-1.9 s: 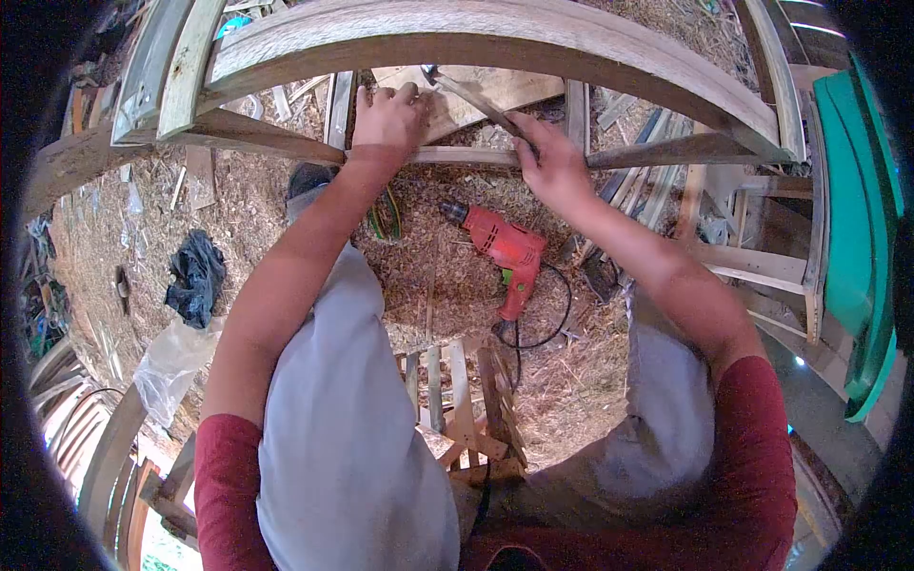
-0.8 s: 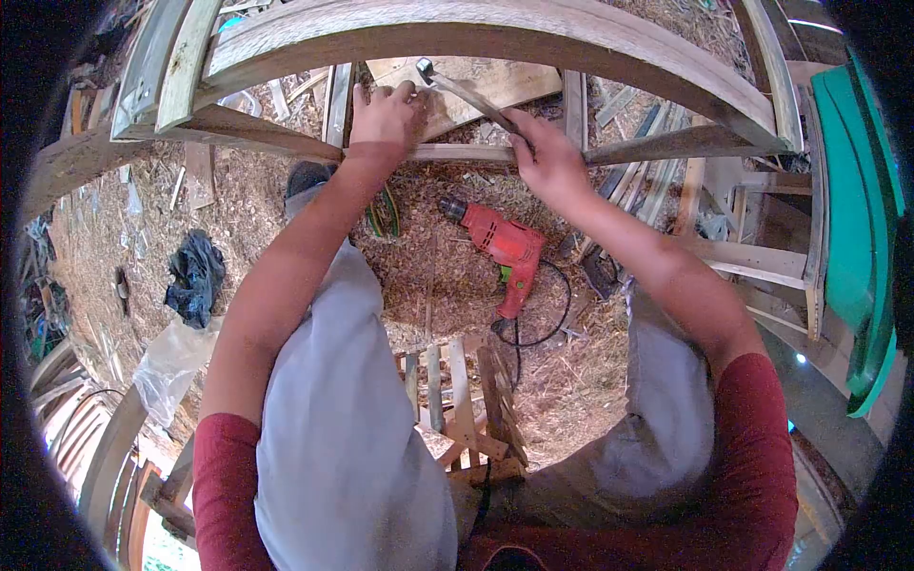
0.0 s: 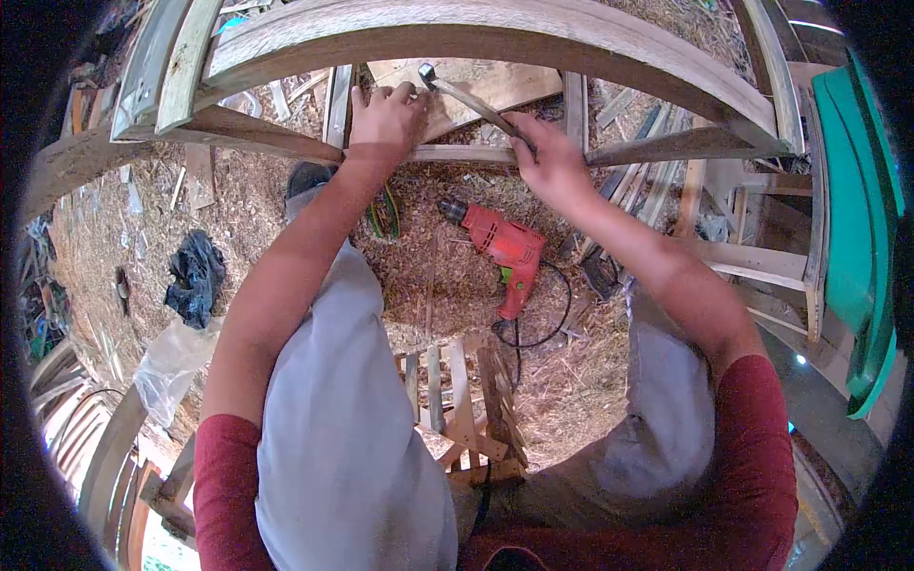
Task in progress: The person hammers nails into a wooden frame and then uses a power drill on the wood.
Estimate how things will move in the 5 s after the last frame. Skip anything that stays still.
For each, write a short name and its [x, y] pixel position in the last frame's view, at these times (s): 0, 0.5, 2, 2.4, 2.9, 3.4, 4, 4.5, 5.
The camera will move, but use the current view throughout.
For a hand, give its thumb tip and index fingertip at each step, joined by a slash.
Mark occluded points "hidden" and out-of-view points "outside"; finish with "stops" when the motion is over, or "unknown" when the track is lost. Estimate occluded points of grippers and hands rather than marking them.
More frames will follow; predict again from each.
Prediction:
hammer with wooden handle: [477, 104] [480, 101] [478, 101] [477, 103] [478, 104] [477, 104] [478, 105] [487, 96] [497, 98]
left hand: [417, 113]/[421, 97] [419, 116]/[427, 94] [416, 117]/[423, 97] [417, 116]/[425, 97] [416, 118]/[423, 98] [416, 118]/[421, 99] [415, 118]/[424, 95] [414, 110]/[417, 98] [431, 96]/[423, 80]

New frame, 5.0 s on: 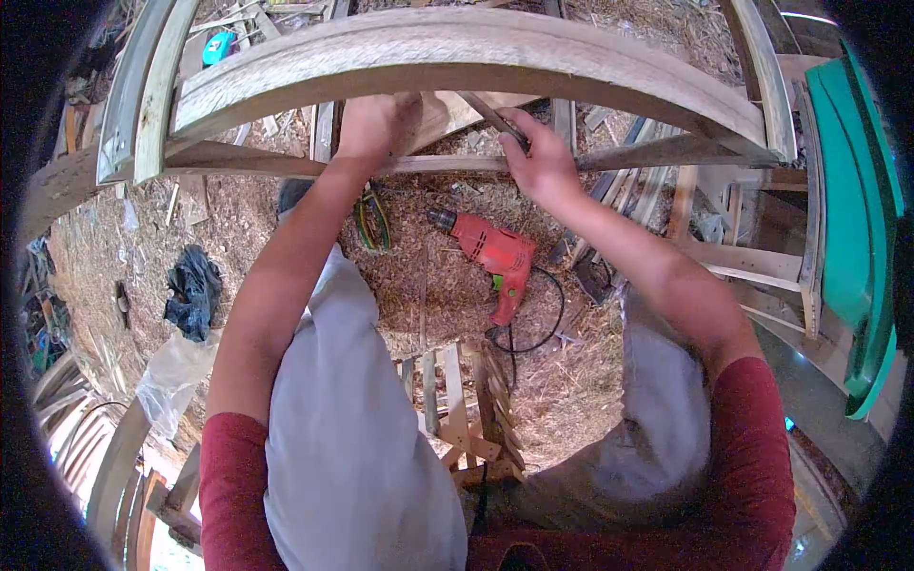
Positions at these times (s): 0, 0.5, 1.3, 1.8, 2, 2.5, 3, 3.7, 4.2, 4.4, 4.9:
hammer with wooden handle: [481, 107] [501, 122] [518, 134] [450, 49] [520, 144] [487, 125] [484, 122] [464, 115] stops
left hand: [416, 106]/[408, 91] [410, 106]/[407, 81] [409, 79]/[401, 61] [399, 105]/[391, 86] [374, 112]/[366, 101] [397, 102]/[388, 87] [393, 99]/[379, 81] [406, 100]/[369, 95] stops
right hand: [502, 135]/[505, 112] [501, 134]/[514, 119] [506, 137]/[515, 131] [509, 142]/[517, 133] [500, 143]/[510, 133] [492, 136]/[500, 124] [494, 133]/[498, 130] stops

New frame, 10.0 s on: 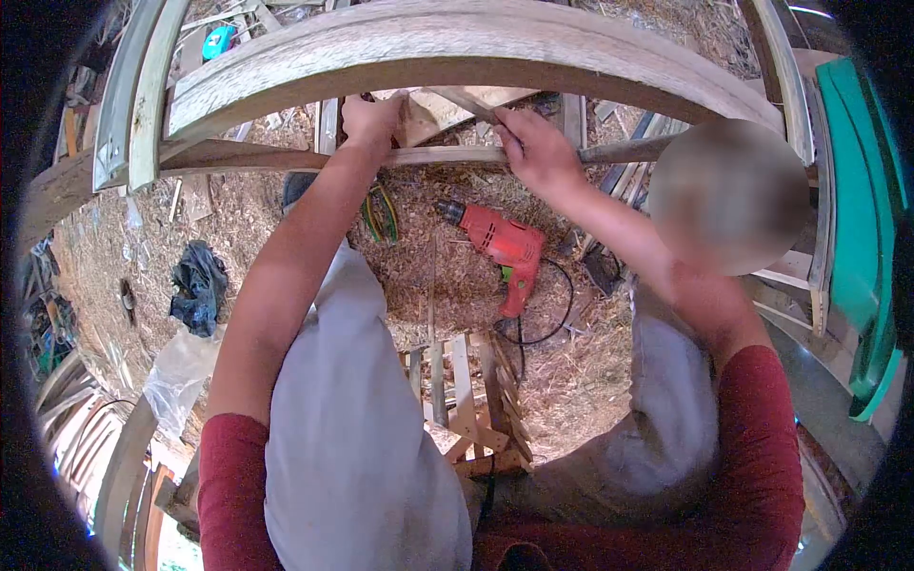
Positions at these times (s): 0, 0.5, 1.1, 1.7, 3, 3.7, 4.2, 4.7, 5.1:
left hand: [403, 93]/[373, 86] [400, 94]/[369, 89] [406, 94]/[368, 88] [406, 91]/[367, 86] [401, 87]/[369, 84] [402, 83]/[373, 77] [400, 77]/[373, 72] [401, 77]/[373, 70] [394, 74]/[388, 75]

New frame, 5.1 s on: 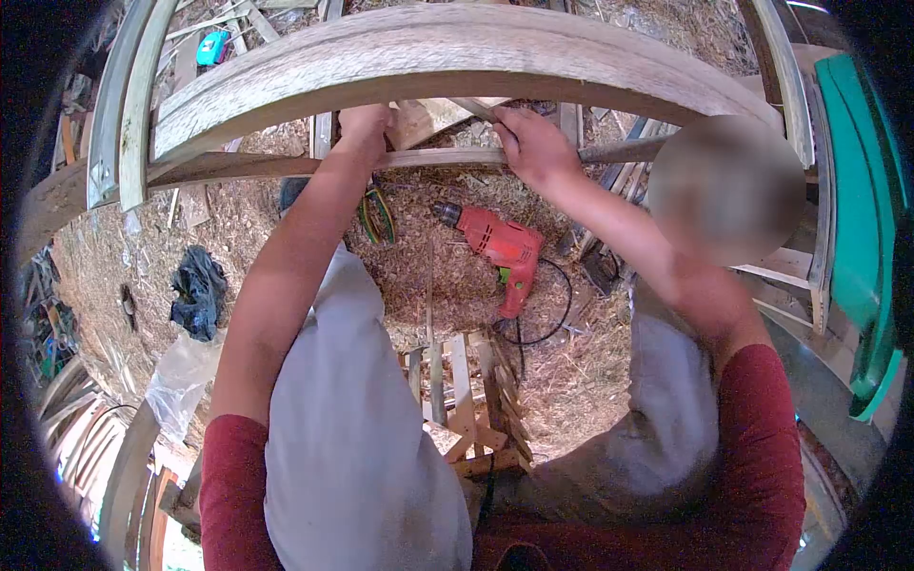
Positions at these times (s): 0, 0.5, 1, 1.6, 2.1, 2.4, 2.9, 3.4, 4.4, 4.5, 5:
hammer with wooden handle: [470, 106] [478, 106] [483, 113] [481, 118] [480, 115] [491, 117] [486, 118] [483, 115] [485, 118] [483, 118] [514, 123]

